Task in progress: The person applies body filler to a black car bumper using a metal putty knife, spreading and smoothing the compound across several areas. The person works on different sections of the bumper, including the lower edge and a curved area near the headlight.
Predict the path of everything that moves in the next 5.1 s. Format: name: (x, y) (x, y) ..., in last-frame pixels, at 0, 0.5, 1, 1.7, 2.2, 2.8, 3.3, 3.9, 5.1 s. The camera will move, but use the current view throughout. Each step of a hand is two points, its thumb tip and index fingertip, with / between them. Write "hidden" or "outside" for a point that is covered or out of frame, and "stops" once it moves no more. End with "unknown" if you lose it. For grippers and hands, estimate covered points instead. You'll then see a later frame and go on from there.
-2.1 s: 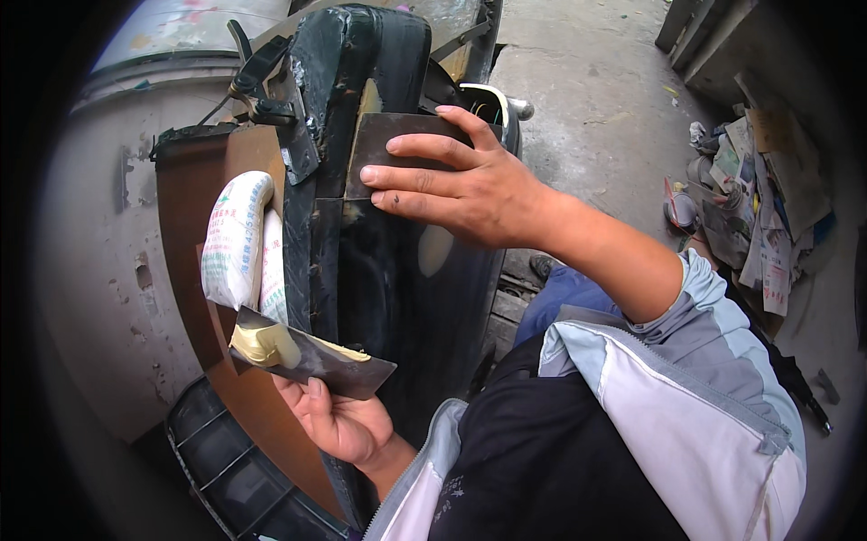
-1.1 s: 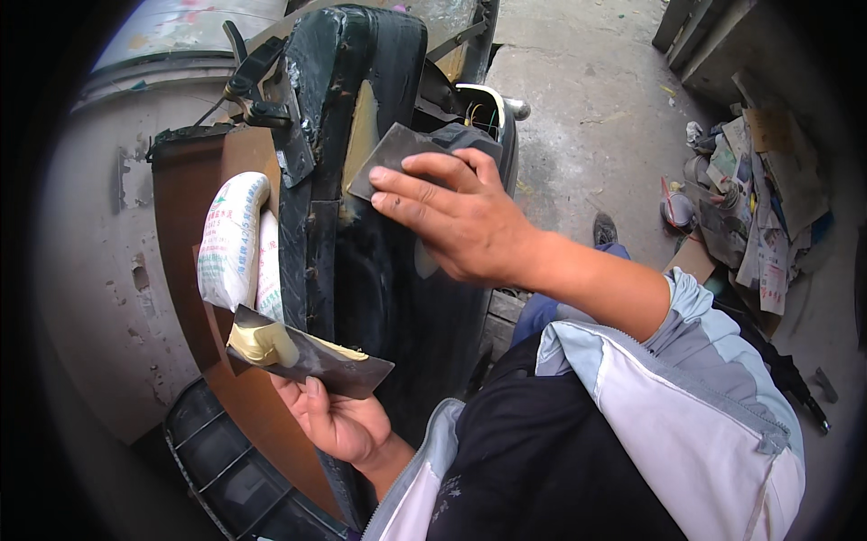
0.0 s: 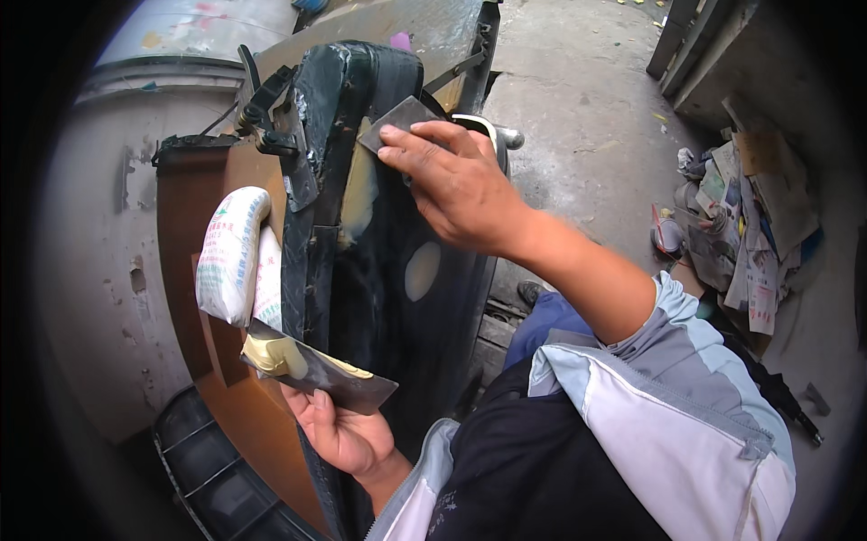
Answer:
metal putty scraper blade: (406, 135) (403, 357) (561, 329) (506, 409) (498, 483) (546, 424) (516, 371) (459, 257) (434, 242)
metal plate with yellow filler: (317, 368) (330, 335) (428, 315) (367, 437) (440, 436) (514, 427) (476, 397) (431, 413) (430, 423)
left hand: (320, 402)/(284, 359) (348, 378)/(314, 327) (414, 351)/(394, 289) (398, 461)/(335, 439) (464, 442)/(458, 427) (494, 440)/(487, 408) (478, 420)/(455, 387) (435, 432)/(414, 409) (432, 440)/(415, 418)
right hand: (423, 183)/(386, 153) (473, 393)/(422, 384) (588, 327)/(511, 241) (520, 406)/(500, 333) (528, 481)/(509, 463) (605, 413)/(524, 444) (542, 396)/(506, 411) (469, 286)/(454, 245) (435, 270)/(423, 234)

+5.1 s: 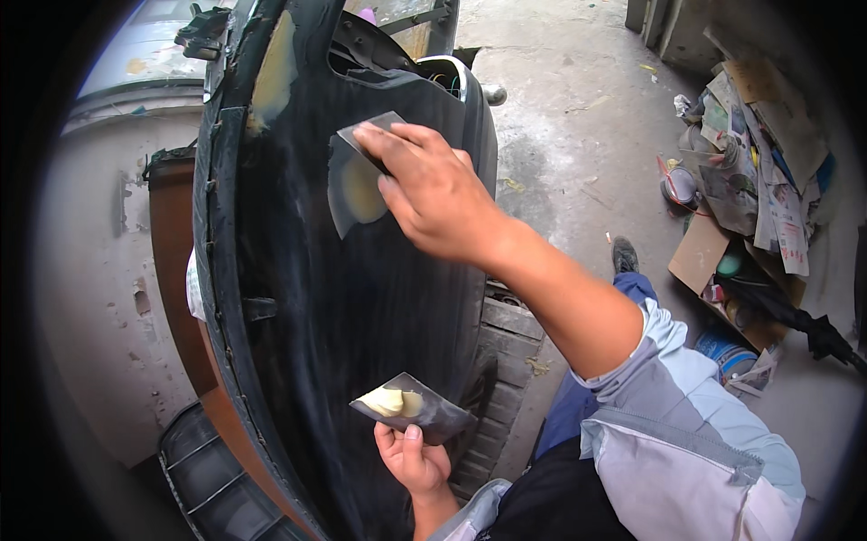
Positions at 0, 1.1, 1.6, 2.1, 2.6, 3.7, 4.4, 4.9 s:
metal putty scraper blade: (379, 143) (375, 162) (396, 256) (386, 246) (432, 378) (425, 292) (389, 145) (400, 159)
metal plate with yellow filler: (412, 408) (422, 408) (420, 405) (421, 395) (367, 347) (345, 297) (401, 388) (405, 388)
left hand: (416, 432)/(392, 402) (423, 429)/(401, 400) (420, 426)/(399, 397) (422, 422)/(399, 392) (384, 378)/(347, 333) (385, 357)/(345, 312) (415, 417)/(373, 383) (417, 418)/(380, 382)
right hand: (387, 183)/(362, 131) (384, 210)/(356, 163) (414, 297)/(378, 260) (407, 277)/(372, 247) (478, 404)/(421, 365) (455, 346)/(408, 345) (409, 191)/(377, 154) (416, 199)/(392, 163)

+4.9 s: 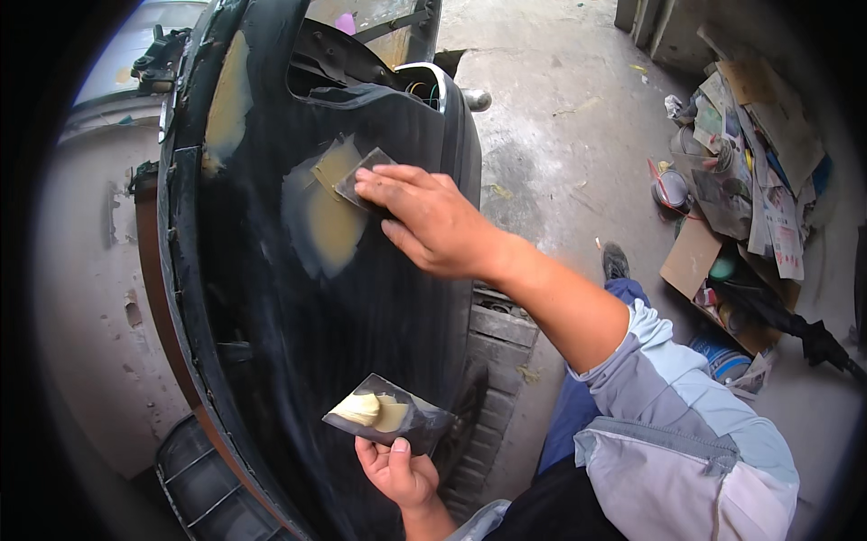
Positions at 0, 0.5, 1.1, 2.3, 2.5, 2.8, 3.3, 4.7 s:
metal putty scraper blade: (371, 184) (391, 256) (397, 236) (347, 184) (361, 255) (382, 227) (358, 267) (360, 240)
metal plate with yellow filler: (387, 415) (382, 414) (392, 407) (384, 419) (385, 418) (383, 419) (388, 417) (323, 415)
left hand: (401, 445)/(363, 409) (397, 445)/(356, 408) (402, 440)/(364, 401) (396, 450)/(357, 413) (398, 447)/(360, 411) (399, 450)/(359, 412) (399, 447)/(363, 409) (337, 448)/(289, 414)
right hand: (390, 225)/(363, 189) (407, 296)/(387, 246) (405, 275)/(385, 231) (358, 233)/(335, 181) (375, 301)/(348, 256) (394, 278)/(372, 225) (373, 314)/(340, 283) (388, 287)/(343, 278)

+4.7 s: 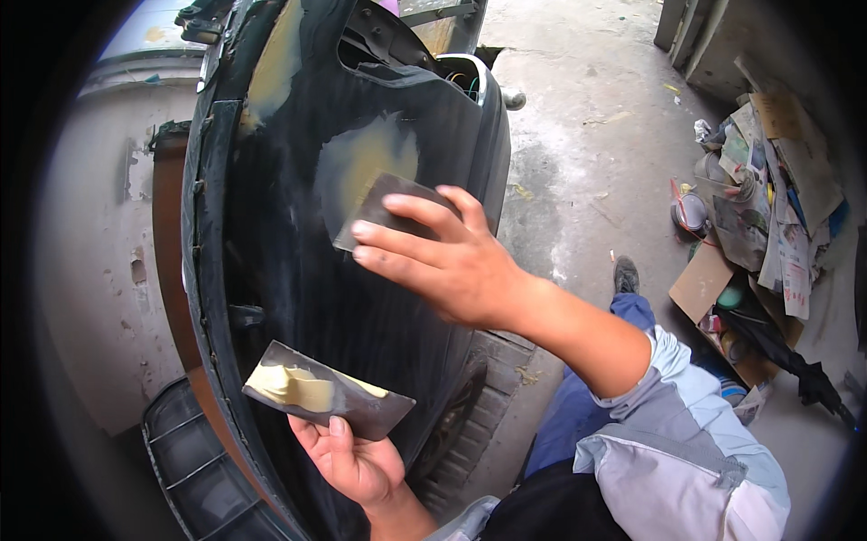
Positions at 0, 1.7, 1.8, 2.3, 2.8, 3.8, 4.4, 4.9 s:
metal putty scraper blade: (390, 219) (435, 129) (410, 138) (425, 214) (401, 286) (730, 278) (830, 139) hidden
metal plate with yellow filler: (328, 392) (346, 407) (349, 406) (353, 400) (355, 397) (658, 269) hidden outside
left hand: (338, 427)/(292, 387) (354, 436)/(312, 398) (356, 435)/(316, 398) (359, 430)/(321, 393) (363, 426)/(328, 388) (647, 329)/(620, 209) unknown
right hand: (412, 269)/(368, 255) (425, 179)/(430, 128) (413, 184)/(415, 133) (436, 267)/(422, 217) (413, 325)/(391, 276) (752, 270)/(680, 158) unknown

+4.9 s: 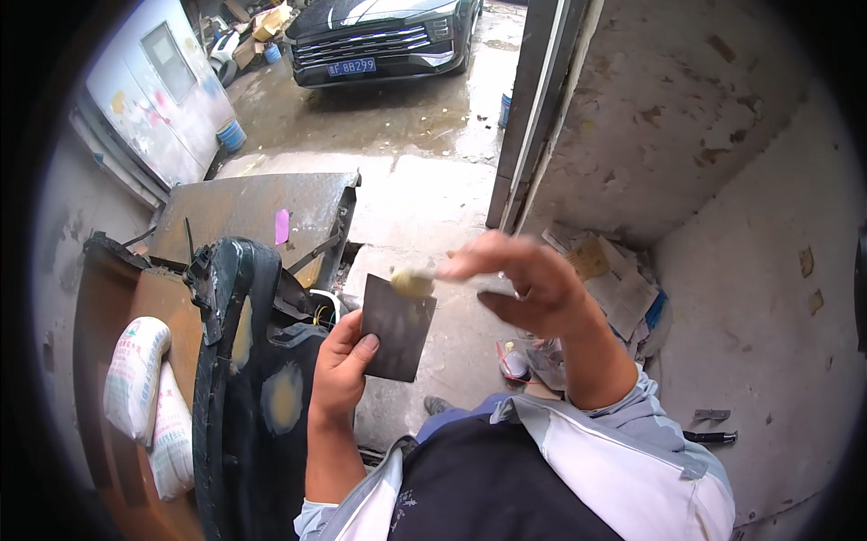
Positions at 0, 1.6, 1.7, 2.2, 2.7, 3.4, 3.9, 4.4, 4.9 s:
metal putty scraper blade: (467, 279) (411, 268) (409, 269) (372, 322) (353, 343) stops
metal plate with yellow filler: (396, 327) (369, 328) (368, 329) (421, 381) (430, 400) (427, 394) stops
left hand: (378, 339)/(381, 307) (366, 336)/(358, 325) (365, 338)/(356, 327) (419, 385)/(413, 384) (431, 403)/(425, 402) (424, 396)/(422, 398) stops
right hand: (481, 306)/(462, 250) (423, 270)/(412, 263) (419, 272)/(408, 265) (388, 324)/(366, 321) (366, 345)/(347, 343) stops

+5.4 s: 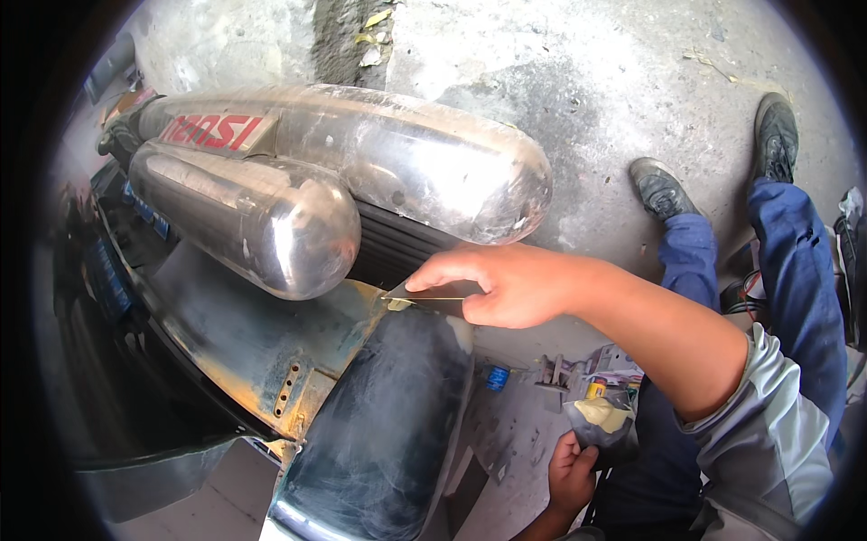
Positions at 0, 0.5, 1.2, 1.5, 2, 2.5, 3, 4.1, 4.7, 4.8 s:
metal putty scraper blade: (429, 289) (467, 314) (672, 360) (677, 297) (438, 284) (421, 289) (417, 300) (452, 304) (447, 293) (433, 291)
metal plate with yellow filler: (600, 427) (592, 427) (590, 346) (578, 354) (614, 386) (630, 384) (630, 391) (640, 380) stops
left hand: (591, 451)/(591, 424) (584, 446)/(580, 420) (605, 383)/(574, 342) (580, 376)/(556, 348) (625, 402)/(618, 379) (642, 406)/(638, 387) stops
right hand: (470, 308)/(418, 286) (519, 338)/(455, 318) (710, 410)/(671, 381) (708, 348)/(671, 300) (483, 317)/(428, 289) (461, 300)/(412, 286) (453, 318)/(405, 302) (503, 314)/(441, 300) (494, 313)/(434, 292) (478, 311)/(414, 291)

